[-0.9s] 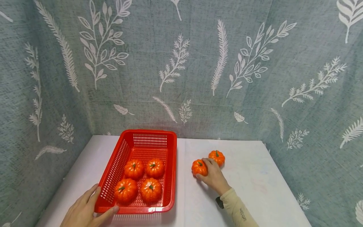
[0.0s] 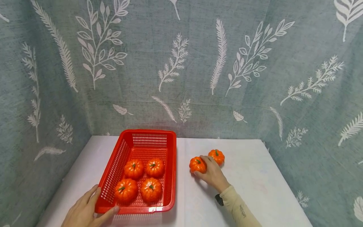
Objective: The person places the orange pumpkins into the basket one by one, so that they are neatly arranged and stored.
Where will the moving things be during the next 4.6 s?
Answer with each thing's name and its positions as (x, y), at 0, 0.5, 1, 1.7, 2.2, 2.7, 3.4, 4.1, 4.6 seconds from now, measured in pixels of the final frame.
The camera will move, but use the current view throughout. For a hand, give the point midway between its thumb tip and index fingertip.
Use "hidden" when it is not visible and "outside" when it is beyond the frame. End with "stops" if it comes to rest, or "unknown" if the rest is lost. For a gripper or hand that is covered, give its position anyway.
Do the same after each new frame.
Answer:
small orange pumpkin: (197, 166) (193, 156) (177, 147) (155, 141) (147, 138) (143, 143) (141, 150) stops
right hand: (192, 164) (187, 156) (172, 147) (150, 140) (143, 138) (139, 143) (138, 148) (136, 148) (136, 145)

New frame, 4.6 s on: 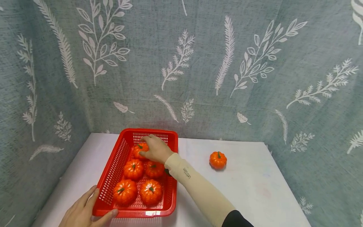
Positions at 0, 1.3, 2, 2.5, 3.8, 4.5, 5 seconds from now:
small orange pumpkin: (218, 160) (217, 160) (217, 159) (218, 159) (189, 141) (162, 140) (158, 148)
right hand: (137, 145) (208, 148) (212, 157) (213, 157) (182, 140) (156, 139) (153, 146)

